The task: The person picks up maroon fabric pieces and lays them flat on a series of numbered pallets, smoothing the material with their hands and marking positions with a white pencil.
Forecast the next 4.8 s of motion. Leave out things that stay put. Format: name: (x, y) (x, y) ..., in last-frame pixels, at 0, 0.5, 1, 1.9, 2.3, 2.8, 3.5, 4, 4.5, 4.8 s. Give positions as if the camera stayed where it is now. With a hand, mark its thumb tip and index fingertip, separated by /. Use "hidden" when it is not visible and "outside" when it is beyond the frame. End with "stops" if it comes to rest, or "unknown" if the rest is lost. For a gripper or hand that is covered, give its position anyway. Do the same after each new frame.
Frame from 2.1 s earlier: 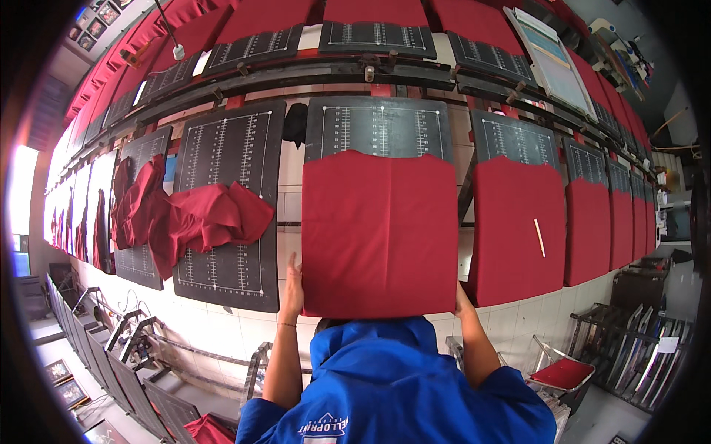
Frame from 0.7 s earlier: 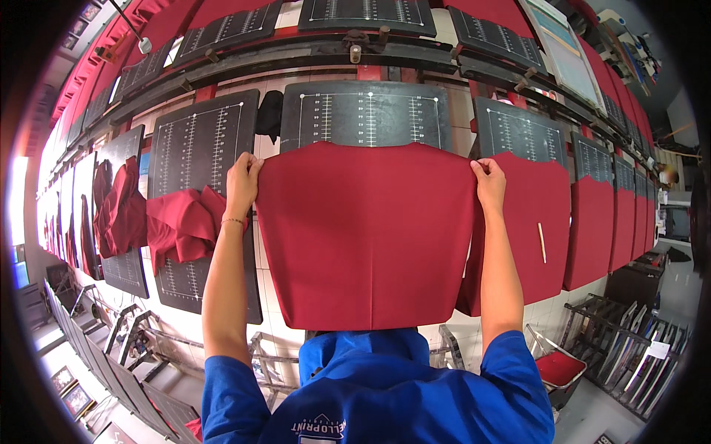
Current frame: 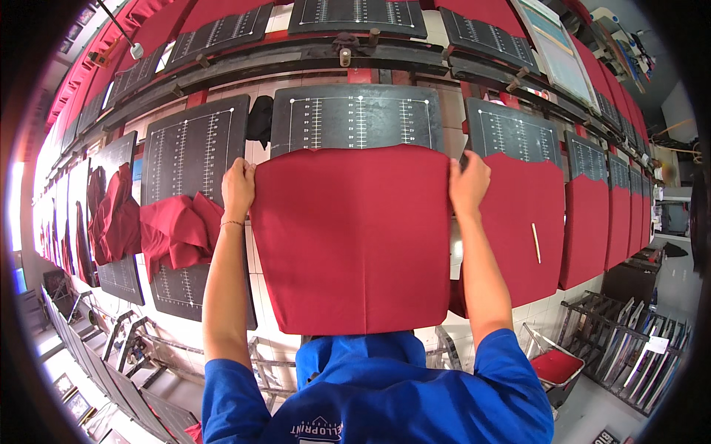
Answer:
left hand: (251, 165)/(246, 170) (287, 180)/(266, 163) (278, 294)/(292, 292) (272, 294)/(284, 293) (267, 322)/(275, 331) (285, 351)/(289, 354) (337, 216)/(314, 189) (388, 313)/(388, 282) (354, 257)/(335, 230) (334, 313)/(313, 289)
right hand: (447, 161)/(456, 155) (428, 184)/(447, 165) (451, 298)/(441, 289) (345, 283)/(344, 246) (318, 214)/(326, 178) (273, 191)/(286, 155) (377, 317)/(377, 282) (412, 222)/(431, 193) (361, 273)/(377, 239) (360, 152)/(389, 127)

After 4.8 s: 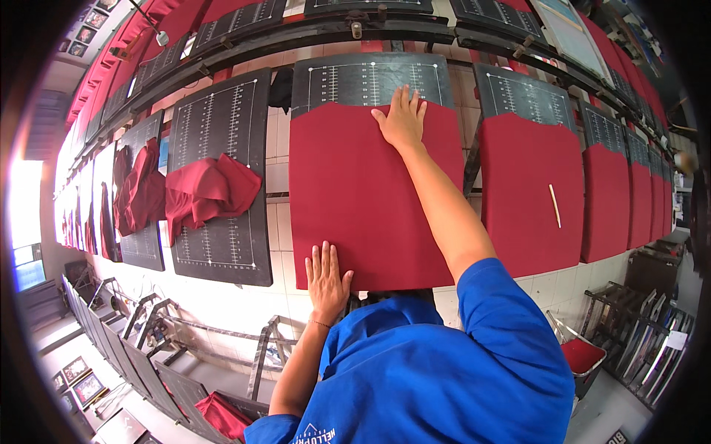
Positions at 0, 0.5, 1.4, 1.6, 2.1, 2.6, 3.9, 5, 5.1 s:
maroon fabric piece: (209, 191) (209, 191) (201, 194) (187, 197) (165, 221) (56, 228) (200, 193) (261, 222) (257, 225)
left hand: (351, 270)/(331, 246) (331, 283)/(332, 264) (243, 205)/(240, 194) (227, 205)/(232, 201) (158, 247)/(156, 246) unknown
right hand: (375, 114)/(402, 91) (387, 265)/(413, 243) (267, 177)/(275, 173) (231, 203)/(236, 201) (222, 204)/(217, 191) unknown

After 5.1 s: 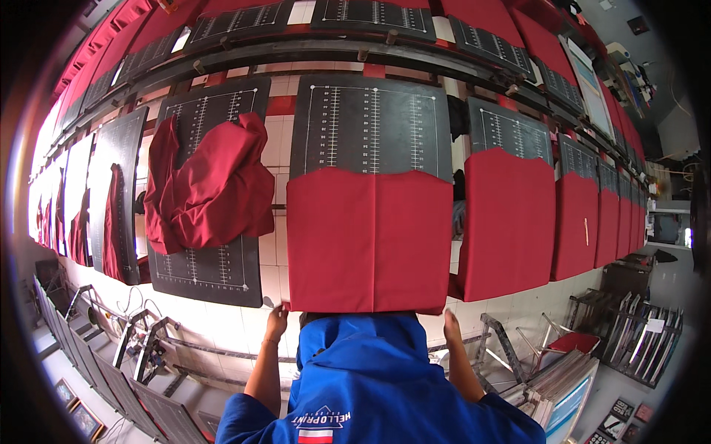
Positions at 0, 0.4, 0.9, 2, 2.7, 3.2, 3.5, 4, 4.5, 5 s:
maroon fabric piece: (372, 242) (371, 242) (369, 220) stops
left hand: (285, 303)/(285, 304) (276, 195)/(287, 195) (270, 147)/(268, 152) (283, 273)/(294, 273) (279, 276)/(290, 279) (276, 273)/(286, 278) (275, 273)/(285, 279) (291, 347)/(296, 347) (303, 323)/(283, 313) (355, 154)/(332, 130)
right hand: (448, 307)/(444, 306) (458, 197)/(446, 199) (467, 156)/(468, 160) (458, 284)/(448, 276) (466, 285)/(458, 274) (443, 299)/(443, 296) (370, 225)/(369, 192) (341, 217)/(339, 183) (310, 222)/(310, 190) (406, 275)/(401, 246)

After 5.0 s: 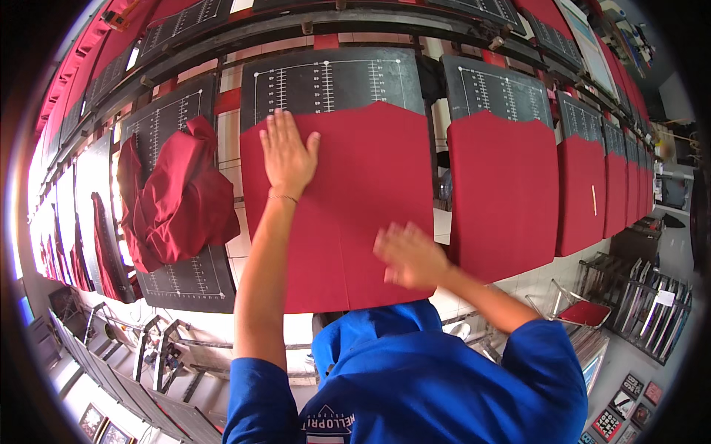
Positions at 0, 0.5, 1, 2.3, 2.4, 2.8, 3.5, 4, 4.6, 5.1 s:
maroon fabric piece: (178, 202) (178, 202) (178, 202) (180, 206) (183, 203) (130, 242) hidden hidden hidden (147, 212)
left hand: (317, 137)/(288, 114) (282, 260)/(256, 243) (279, 246)/(255, 223) (155, 203)/(140, 179) (153, 201)/(142, 183) (94, 222)/(82, 198) unknown
right hand: (386, 268)/(379, 235) (360, 277)/(366, 242) (339, 132)/(370, 103) (217, 192)/(245, 161) (221, 189)/(252, 165) (94, 255)/(100, 254) unknown

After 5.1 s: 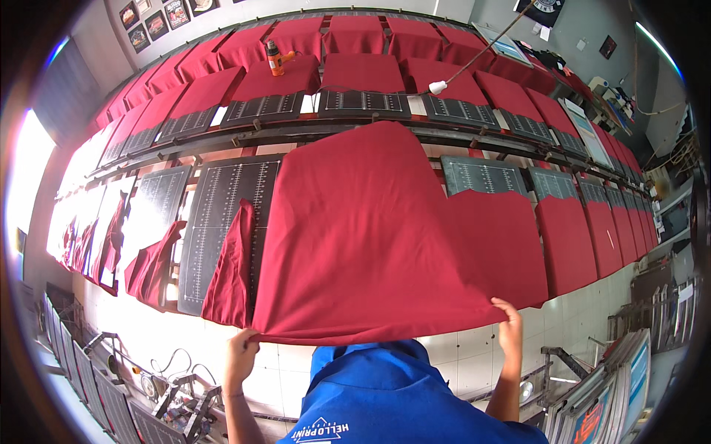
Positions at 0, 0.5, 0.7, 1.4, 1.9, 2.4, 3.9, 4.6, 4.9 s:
maroon fabric piece: (364, 235) (371, 250) (371, 245) (377, 266) (372, 293) (371, 269) (372, 260) stops
left hand: (252, 345)/(257, 336) (297, 305)/(300, 298) (307, 304)/(318, 305) (294, 326)/(305, 326) (294, 321)/(311, 328) (293, 220)/(295, 223) (291, 202)/(287, 207) (335, 213)/(330, 197) (304, 226)/(304, 224)
right hand: (503, 322)/(495, 307) (455, 291)/(453, 283) (440, 294)/(428, 300) (457, 336)/(450, 332) (448, 328)/(441, 330) (449, 221)/(446, 224) (453, 199)/(454, 204) (415, 208)/(420, 199) (433, 211)/(443, 201)

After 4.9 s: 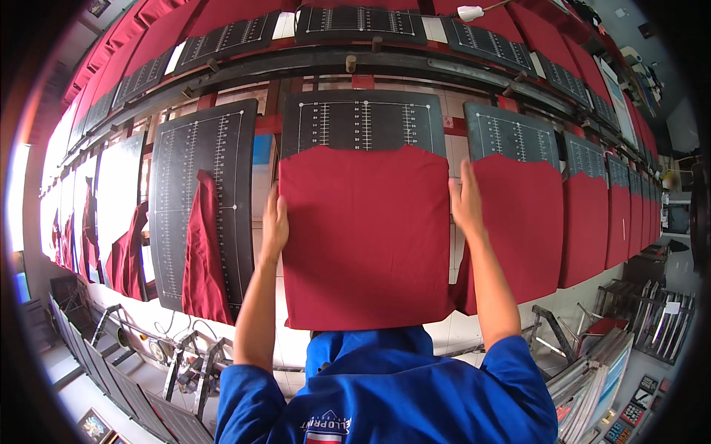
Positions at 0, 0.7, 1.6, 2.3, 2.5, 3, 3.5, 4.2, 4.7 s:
left hand: (279, 196)/(281, 188) (259, 282)/(259, 280) (239, 282)/(240, 283) (287, 289)/(300, 287) (284, 288)/(296, 291) (274, 309)/(284, 318) (295, 350)/(288, 347) (364, 180)/(346, 151) (425, 340)/(440, 315)
right hand: (450, 180)/(463, 164) (466, 273)/(465, 268) (481, 271)/(484, 273) (383, 248)/(381, 213) (373, 198)/(381, 165) (332, 221)/(340, 188) (278, 238)/(271, 208) (420, 313)/(442, 293) (353, 267)/(348, 234)

